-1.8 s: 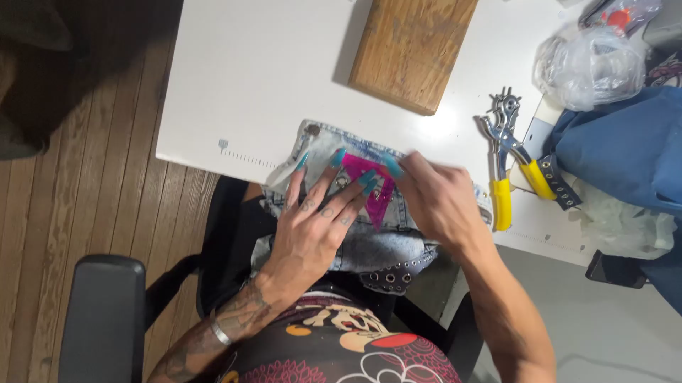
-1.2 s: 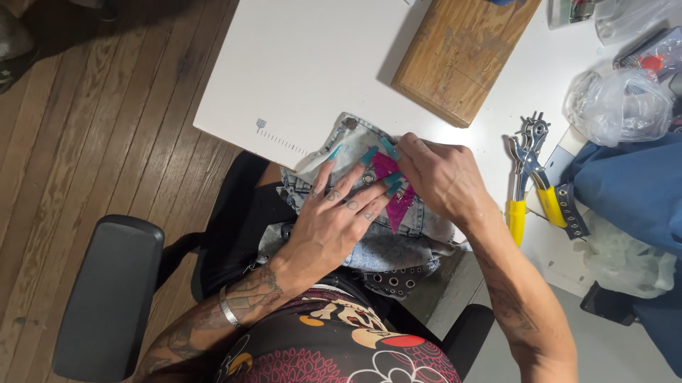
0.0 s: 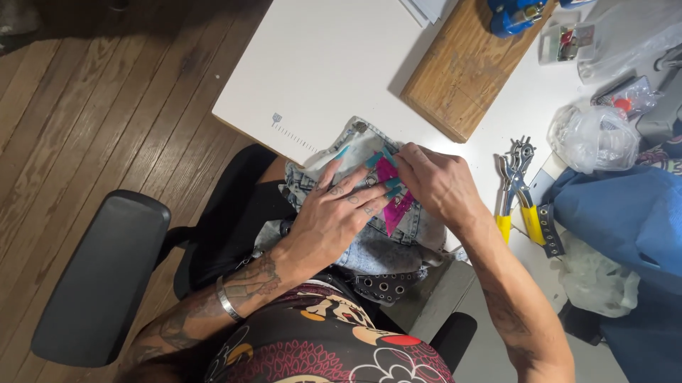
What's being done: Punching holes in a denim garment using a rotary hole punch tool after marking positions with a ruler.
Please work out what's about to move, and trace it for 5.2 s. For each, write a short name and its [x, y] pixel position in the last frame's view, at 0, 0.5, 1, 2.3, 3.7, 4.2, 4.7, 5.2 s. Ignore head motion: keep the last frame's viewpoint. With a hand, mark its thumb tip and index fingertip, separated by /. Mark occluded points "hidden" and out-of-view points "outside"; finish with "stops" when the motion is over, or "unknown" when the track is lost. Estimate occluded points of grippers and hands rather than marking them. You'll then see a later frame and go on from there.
acid-wash denim garment: [382, 229] [386, 220] [390, 217] stops
pink triangular ruler: [392, 194] [405, 189] [408, 180] [414, 176] [412, 170] [409, 161] stops
left hand: [377, 208]/[388, 197] [381, 224]/[396, 200] [389, 219]/[404, 184] [374, 180]/[382, 155] [391, 185]/[401, 164] [392, 189]/[405, 161] [386, 189]/[398, 163] [401, 197]/[412, 167]
right hand: [396, 161]/[403, 164] [530, 207]/[502, 212] [510, 220]/[487, 221] [412, 225]/[410, 221] [398, 216]/[398, 217] [392, 201]/[400, 207] [401, 204]/[406, 209] [419, 204]/[414, 208]

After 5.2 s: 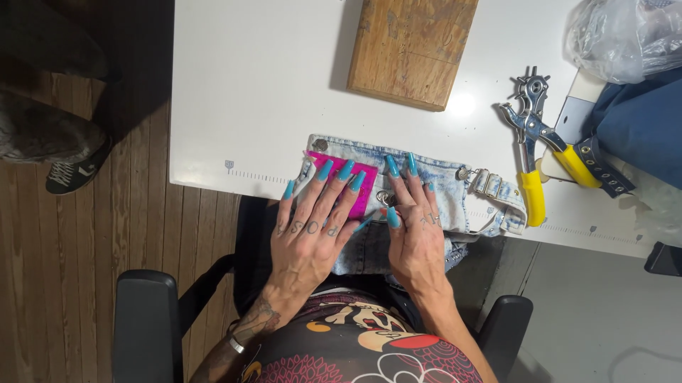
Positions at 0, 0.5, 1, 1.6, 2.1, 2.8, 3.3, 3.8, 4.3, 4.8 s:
pink triangular ruler: [350, 182] [353, 182] [355, 180] [350, 180] [351, 179] [350, 180] [348, 184] [333, 195] stops
red tailor's chalk: hidden hidden [390, 246] [376, 244] hidden hidden hidden hidden hidden hidden
left hand: [355, 223]/[357, 187] [363, 219]/[359, 185] [365, 219]/[360, 184] [360, 219]/[354, 185] [361, 221]/[359, 187] [363, 221]/[341, 180] [360, 224]/[337, 184] [351, 230]/[322, 194] [347, 232]/[320, 199] [344, 234]/[319, 199]
right hand: [389, 214]/[390, 216] [396, 219]/[397, 218] [383, 248]/[393, 240] [366, 245]/[378, 242] [372, 241]/[378, 237] [371, 239]/[377, 235] [409, 225]/[402, 226] [351, 167]/[365, 174] [339, 173]/[359, 177] [338, 180]/[354, 175]

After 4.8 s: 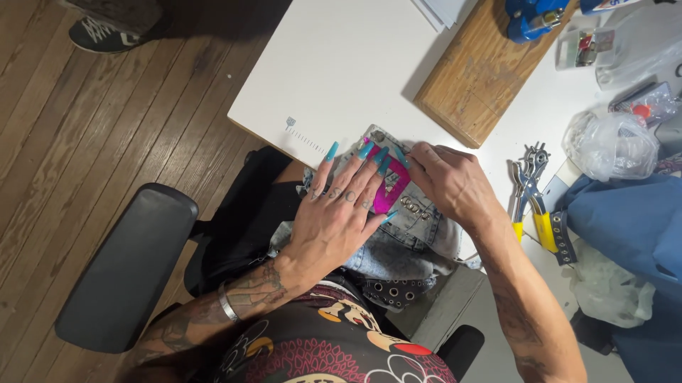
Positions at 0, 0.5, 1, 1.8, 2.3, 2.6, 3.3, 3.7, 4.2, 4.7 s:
pink triangular ruler: [386, 176] [387, 181] [387, 177] [393, 172] [407, 168] [404, 168] [406, 168] [411, 169] [410, 164] [402, 161]
left hand: [386, 213]/[377, 175] [387, 216]/[380, 176] [388, 212]/[379, 174] [390, 211]/[389, 167] [405, 202]/[399, 166] [398, 204]/[399, 163] [375, 203]/[374, 177] [369, 204]/[376, 183] [387, 187]/[396, 157] [398, 194]/[391, 153]
right hand: [405, 163]/[417, 165] [432, 160]/[433, 163] [409, 165]/[414, 165] [446, 208]/[435, 209] [444, 185]/[444, 161] [428, 192]/[437, 188] [417, 214]/[420, 204] [417, 214]/[425, 212] [417, 209]/[422, 209] [425, 201]/[418, 204]

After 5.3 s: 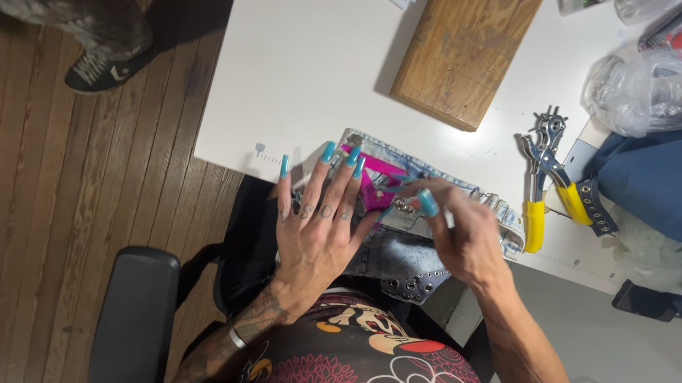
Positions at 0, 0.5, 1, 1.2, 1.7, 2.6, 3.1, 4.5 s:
pink triangular ruler: [376, 179] [363, 182] [362, 182] [361, 182] [359, 184] [359, 191] [360, 190] [353, 192]
left hand: [383, 214]/[356, 180] [372, 220]/[336, 196] [366, 219]/[335, 195] [366, 219]/[335, 195] [366, 218]/[333, 194] [359, 223]/[328, 194] [360, 220]/[336, 191] [358, 225]/[321, 198]
right hand: [423, 202]/[421, 206] [366, 160]/[374, 166] [362, 157]/[374, 166] [364, 158]/[373, 166] [365, 159]/[368, 169] [382, 163]/[389, 175] [363, 159]/[363, 165] [358, 154]/[356, 165]

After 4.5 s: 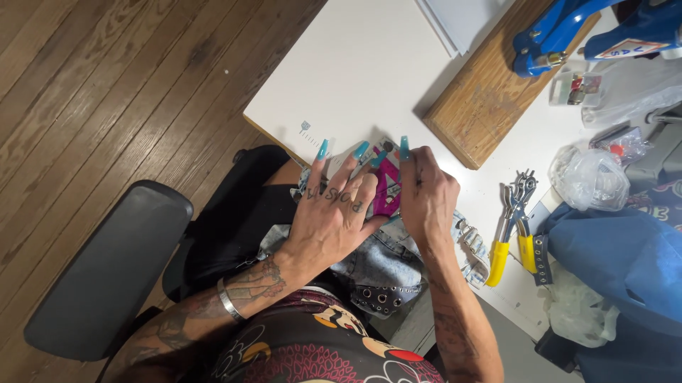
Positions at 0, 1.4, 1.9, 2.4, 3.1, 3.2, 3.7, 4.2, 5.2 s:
acid-wash denim garment: [389, 236] [389, 236] [389, 236] [389, 240] [388, 241] [391, 244] [380, 242] [386, 244] [398, 246]
pink triangular ruler: [387, 186] [384, 84] [377, 91] stops
yellow-handled rotary hole punch: [516, 214] [516, 214] [521, 221] [585, 352] outside outside outside [507, 288] [484, 255]
left hand: [387, 214]/[370, 179] [447, 140]/[464, 131] [439, 174]/[489, 159] [458, 247]/[481, 222] [465, 238]/[469, 221] [464, 238]/[468, 219] [435, 213]/[443, 196] [467, 237]/[474, 234] [485, 241]/[494, 240]
right hand: [409, 153]/[400, 162] [553, 279]/[575, 281] [526, 263]/[559, 268] [592, 373]/[564, 342] outside/[575, 359] outside outside [551, 322]/[568, 283] [551, 276]/[559, 236]

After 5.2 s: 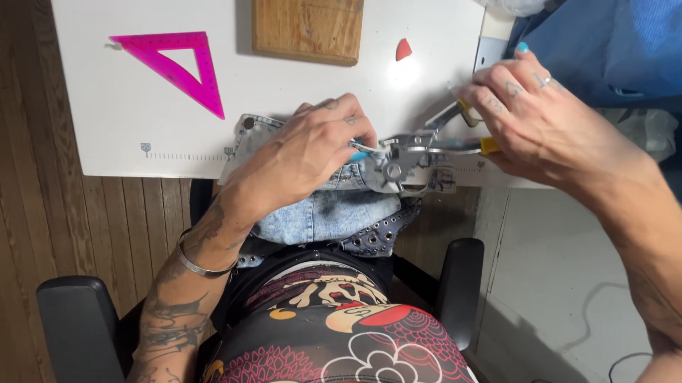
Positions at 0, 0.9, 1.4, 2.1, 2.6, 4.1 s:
acid-wash denim garment: [332, 195] [327, 193] [317, 194] [204, 332] [281, 190] [297, 54]
yellow-handled rotary hole punch: [437, 146] [426, 151] [450, 179] outside [290, 347] [430, 183]
left hand: [361, 155]/[369, 149] [359, 145]/[362, 146] [186, 188]/[170, 183] [155, 362]/[75, 382] outside [334, 167]/[341, 157]
right hand: [491, 136]/[463, 86] [468, 158]/[450, 107] [470, 186]/[466, 158] outside/[407, 377] outside/[319, 354] [416, 214]/[401, 205]

